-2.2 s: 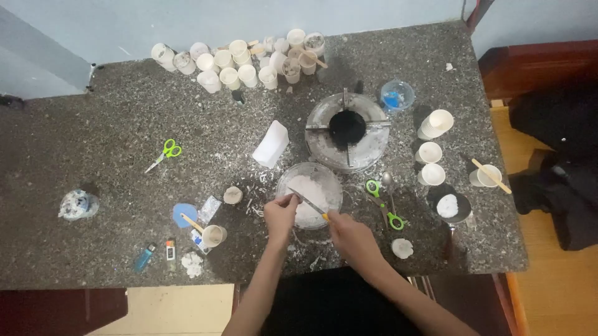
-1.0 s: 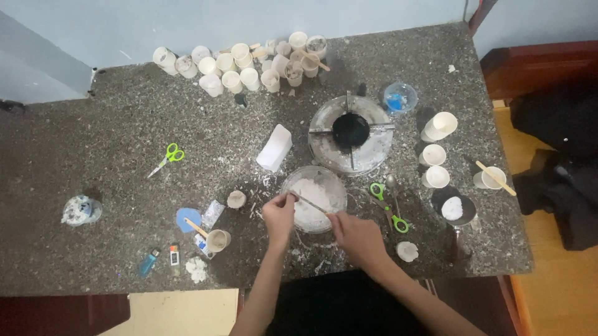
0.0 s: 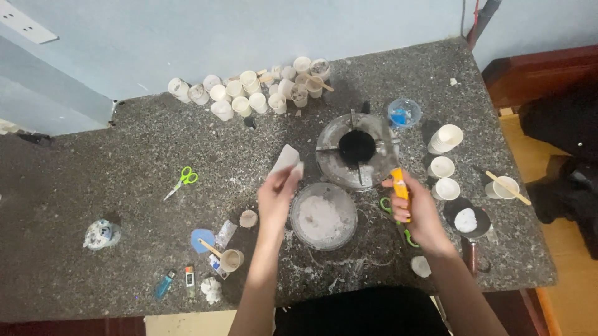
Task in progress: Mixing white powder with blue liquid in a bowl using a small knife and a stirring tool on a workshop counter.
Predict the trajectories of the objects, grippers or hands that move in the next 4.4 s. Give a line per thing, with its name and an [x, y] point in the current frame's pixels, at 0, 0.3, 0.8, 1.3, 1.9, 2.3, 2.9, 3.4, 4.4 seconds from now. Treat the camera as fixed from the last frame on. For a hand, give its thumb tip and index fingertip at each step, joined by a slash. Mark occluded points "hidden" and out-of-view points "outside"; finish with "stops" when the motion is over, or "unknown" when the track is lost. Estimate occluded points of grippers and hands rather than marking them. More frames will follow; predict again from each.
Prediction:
small knife with orange handle: [396, 169] [413, 169] [408, 179] [337, 221] [335, 221] [335, 225] [338, 218] [338, 216] [330, 223]
small white wax piece: [298, 169] [237, 137] [194, 192] [317, 206] [312, 215] [307, 215] [307, 206] [318, 210] [306, 215]
left hand: [299, 170]/[294, 164] [236, 145]/[229, 138] [192, 197]/[191, 191] [319, 204]/[318, 203] [318, 214]/[319, 213] [312, 215]/[305, 214] [311, 206]/[304, 204] [319, 211]/[315, 208] [312, 212]/[309, 208]
right hand: [404, 172]/[383, 186] [421, 176]/[399, 185] [416, 185]/[393, 193] [338, 228]/[340, 239] [336, 227]/[339, 226] [337, 231]/[337, 234] [341, 222]/[340, 228] [339, 222]/[341, 230] [332, 227]/[334, 233]

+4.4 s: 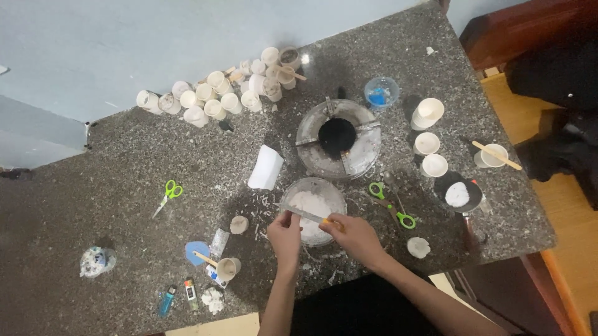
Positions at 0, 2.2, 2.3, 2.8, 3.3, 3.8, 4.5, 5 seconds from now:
small knife with orange handle: [319, 219] [286, 205] [287, 203] [318, 183] [377, 142] [332, 180] [314, 205] [309, 205]
small white wax piece: [293, 215] [293, 209] [293, 205] [274, 178] [206, 152] [290, 193] [295, 206] [297, 207]
left hand: [298, 211]/[296, 207] [293, 205]/[304, 208] [293, 203]/[302, 207] [268, 179]/[277, 174] [197, 154]/[213, 150] [288, 195]/[296, 197] [291, 206]/[297, 205] [297, 207]/[304, 205]
right hand: [320, 224]/[325, 228] [292, 212]/[295, 205] [292, 207]/[292, 201] [313, 193]/[319, 177] [379, 137]/[361, 142] [331, 173]/[320, 181] [309, 217]/[318, 207] [304, 219]/[307, 205]

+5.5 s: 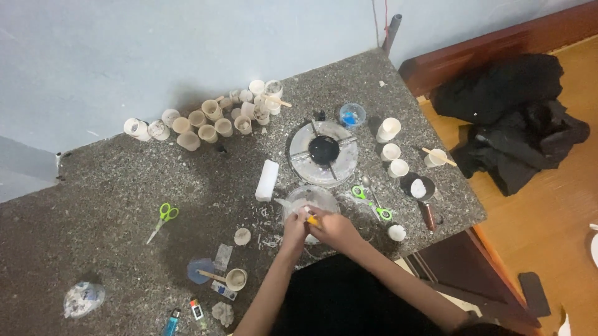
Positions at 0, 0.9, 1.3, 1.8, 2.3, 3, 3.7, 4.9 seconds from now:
small knife with orange handle: [306, 217] [300, 215] [306, 216] [308, 219] [309, 220] [317, 174] [349, 180] [428, 129]
small white wax piece: [305, 210] [299, 208] [304, 211] [304, 213] [304, 216] [296, 173] hidden hidden
left hand: [305, 207]/[309, 213] [294, 207]/[302, 208] [300, 207]/[307, 209] [301, 209]/[307, 215] [302, 214]/[309, 212] [298, 169]/[300, 169] [276, 189]/[278, 189] [428, 319]/[448, 299]
right hand: [308, 228]/[309, 212] [352, 105]/outside [394, 147]/[416, 102] [314, 147]/[357, 40] [294, 181]/[334, 84] [317, 184]/[319, 174] [347, 176]/[342, 182] [425, 131]/[420, 124]

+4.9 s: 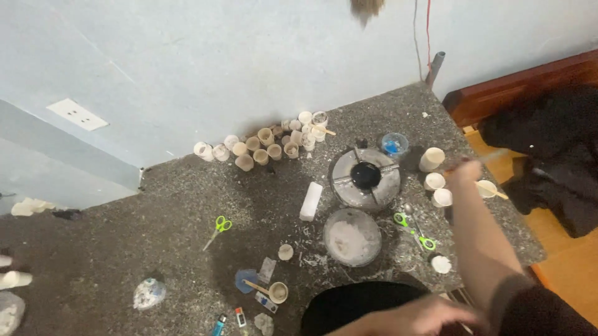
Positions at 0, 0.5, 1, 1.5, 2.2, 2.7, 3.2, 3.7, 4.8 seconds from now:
small knife with orange handle: [473, 162] [389, 243] [367, 240] [364, 225] [398, 235] [389, 257] [388, 259] [367, 252] [359, 256]
small white wax piece: hidden [354, 247] [350, 251] [345, 245] [339, 238] [344, 242] [350, 245] [338, 233] [343, 238]
left hand: outside/[491, 333] [354, 253]/[358, 243] [345, 258]/[350, 250] [339, 252]/[341, 253] [340, 247]/[342, 240] [342, 252]/[344, 250] [357, 252]/[352, 247] [337, 231]/[335, 226] [343, 237]/[348, 237]
right hand: [470, 164]/[465, 157] [379, 235]/[382, 240] [361, 245]/[362, 256] [360, 234]/[359, 240] [391, 243]/[390, 247] [382, 263]/[382, 270] [383, 263]/[381, 272] [362, 260]/[366, 259] [352, 260]/[359, 241]

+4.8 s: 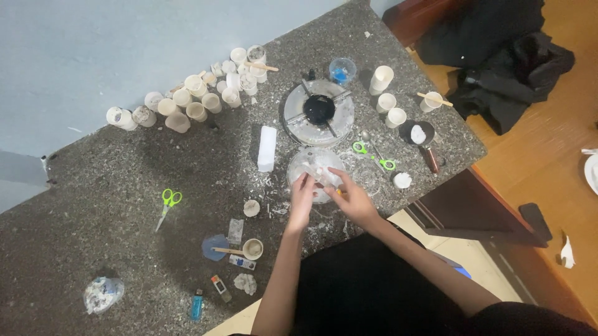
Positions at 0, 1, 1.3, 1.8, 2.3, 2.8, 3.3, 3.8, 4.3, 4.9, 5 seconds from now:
small knife with orange handle: [332, 187] [324, 193] [320, 193] [320, 194] [322, 197] [325, 194] [325, 195] [330, 192] [373, 155] [327, 181] [327, 185]
small white wax piece: [311, 175] hidden hidden hidden hidden hidden [312, 180] [312, 179] [289, 163] [304, 166] [304, 167]
left hand: [311, 173]/[316, 173] [306, 177]/[308, 171] [304, 176]/[308, 177] [305, 176]/[308, 178] [307, 178]/[311, 180] [311, 174]/[312, 176] [315, 173]/[312, 177] [314, 173]/[316, 175] [287, 165]/[286, 163] [302, 166]/[300, 164] [302, 168]/[299, 164]
right hand: [325, 192]/[328, 172] [316, 192]/[305, 167] [434, 216]/[422, 191] [449, 210]/[412, 162] [415, 209]/[382, 137] [337, 208]/[333, 113] [324, 209]/[325, 190] [330, 197]/[329, 194] [368, 147]/[358, 150] [329, 189]/[324, 172] [328, 192]/[322, 176]

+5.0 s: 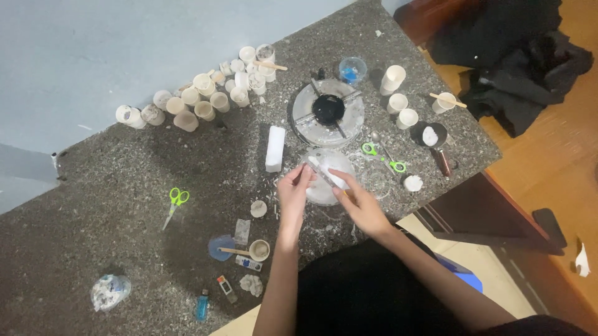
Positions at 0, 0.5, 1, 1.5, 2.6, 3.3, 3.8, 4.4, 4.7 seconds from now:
small knife with orange handle: [335, 185] [332, 187] [330, 188] [335, 180] [333, 186] [363, 177] [368, 186] [358, 199] [359, 201]
small white wax piece: [312, 166] [313, 169] [308, 171] [306, 171] [310, 178] [309, 175] [317, 193] hidden hidden
left hand: [310, 167]/[307, 164] [312, 170]/[310, 167] [306, 171]/[305, 167] [302, 174]/[303, 173] [314, 176]/[311, 173] [310, 177]/[307, 173] [321, 191]/[320, 186] [289, 155]/[267, 141] [269, 154]/[252, 151]
right hand: [337, 192]/[330, 175] [333, 192]/[326, 178] [334, 195]/[329, 181] [336, 184]/[336, 160] [334, 194]/[337, 170] [357, 178]/[364, 160] [363, 179]/[363, 177] [348, 194]/[347, 190] [354, 194]/[354, 192]

